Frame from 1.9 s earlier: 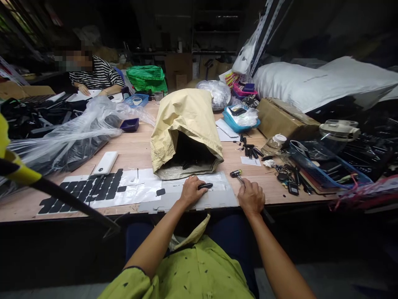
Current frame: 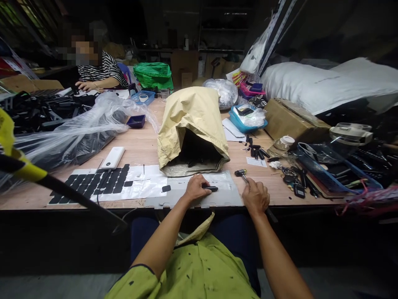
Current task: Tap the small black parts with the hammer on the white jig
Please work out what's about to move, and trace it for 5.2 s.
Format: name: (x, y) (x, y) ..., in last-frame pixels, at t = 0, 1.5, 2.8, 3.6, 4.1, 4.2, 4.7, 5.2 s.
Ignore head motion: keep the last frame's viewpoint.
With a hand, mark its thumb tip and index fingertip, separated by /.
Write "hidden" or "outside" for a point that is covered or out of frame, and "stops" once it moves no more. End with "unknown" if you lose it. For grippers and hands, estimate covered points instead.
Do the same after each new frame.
small hammer with black handle: (246, 180) (245, 181) (221, 191) (244, 181) stops
small black plastic part: hidden (198, 176) (208, 186) (210, 190) (191, 222) hidden hidden hidden
left hand: (210, 192)/(210, 188) (198, 177)/(199, 175) (208, 190)/(210, 186) (208, 194)/(210, 190) (184, 225)/(191, 224) (186, 228)/(192, 224) (210, 164)/(206, 163) (204, 173)/(204, 171)
right hand: (248, 185)/(245, 179) (247, 185)/(245, 180) (226, 196)/(218, 188) (246, 186)/(243, 181) stops

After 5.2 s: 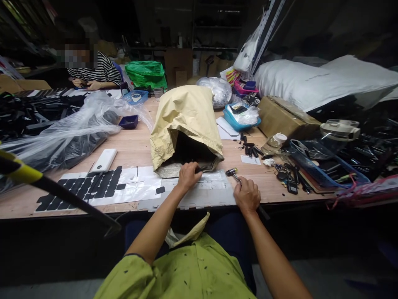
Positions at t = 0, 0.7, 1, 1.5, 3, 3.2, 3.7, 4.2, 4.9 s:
small hammer with black handle: (238, 180) (228, 187) (221, 189) (214, 191) (238, 180) stops
small black plastic part: (200, 169) (205, 184) (205, 185) (203, 184) hidden hidden hidden hidden hidden
small black plastic part: hidden hidden hidden hidden hidden hidden (185, 165) (200, 183) (201, 184)
left hand: (200, 172)/(200, 170) (204, 187)/(206, 184) (205, 188)/(206, 184) (205, 188)/(206, 185) (186, 228)/(190, 223) (188, 198)/(189, 196) (184, 167)/(184, 166) (197, 185)/(201, 183) (199, 187)/(200, 184)
right hand: (239, 183)/(238, 178) (231, 191)/(225, 185) (224, 194)/(217, 186) (218, 195)/(211, 188) (240, 184)/(238, 179) stops

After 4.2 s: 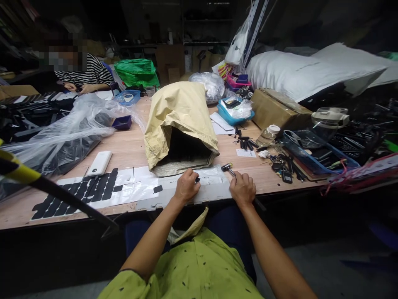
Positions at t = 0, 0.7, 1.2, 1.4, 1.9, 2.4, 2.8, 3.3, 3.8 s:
small hammer with black handle: (232, 174) (232, 174) (231, 173) (231, 173) (221, 183) (216, 187) (214, 186) (232, 172) (232, 173)
left hand: (195, 182)/(198, 179) (197, 184)/(198, 181) (200, 183)/(201, 179) (200, 183)/(200, 180) (198, 184)/(201, 181) (199, 184)/(202, 182) (200, 185)/(203, 182) (200, 180)/(202, 180) (184, 223)/(188, 221)
right hand: (234, 178)/(232, 173) (234, 178)/(233, 173) (234, 178)/(232, 173) (234, 178)/(232, 173) (224, 187)/(218, 179) (219, 190)/(211, 182) (218, 190)/(211, 183) (235, 176)/(232, 171) (234, 177)/(232, 172)

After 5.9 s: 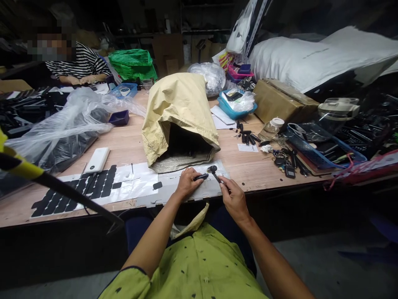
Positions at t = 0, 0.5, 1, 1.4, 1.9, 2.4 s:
small hammer with black handle: (219, 180) (212, 184) (236, 171) (235, 166) stops
small black plastic part: (201, 177) (200, 177) (203, 177) (203, 177) (193, 212) hidden
left hand: (201, 179)/(203, 176) (202, 179)/(204, 176) (202, 179)/(204, 176) (202, 179)/(204, 176) (189, 214)/(192, 210) (187, 211)/(191, 210)
right hand: (221, 184)/(214, 177) (215, 186)/(208, 180) (240, 175)/(235, 169) (237, 170)/(234, 165) stops

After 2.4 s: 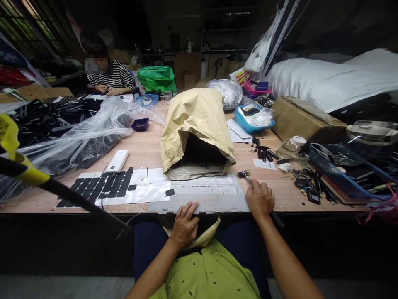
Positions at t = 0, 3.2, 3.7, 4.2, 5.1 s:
small hammer with black handle: (249, 181) (259, 194) stops
left hand: (194, 223)/(198, 223) (160, 123)/(152, 114) (163, 125)/(157, 116) (194, 170)/(193, 176) (189, 161)/(188, 165)

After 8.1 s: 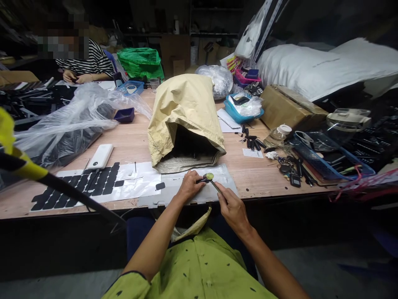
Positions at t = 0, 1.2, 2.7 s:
small hammer with black handle: (217, 189) (238, 169) (240, 169)
small black plastic part: (201, 179) (201, 188) (196, 223)
left hand: (204, 182)/(207, 181) (197, 193)/(200, 188) (193, 222)/(197, 224)
right hand: (219, 194)/(212, 182) (232, 165)/(231, 158) (234, 166)/(234, 160)

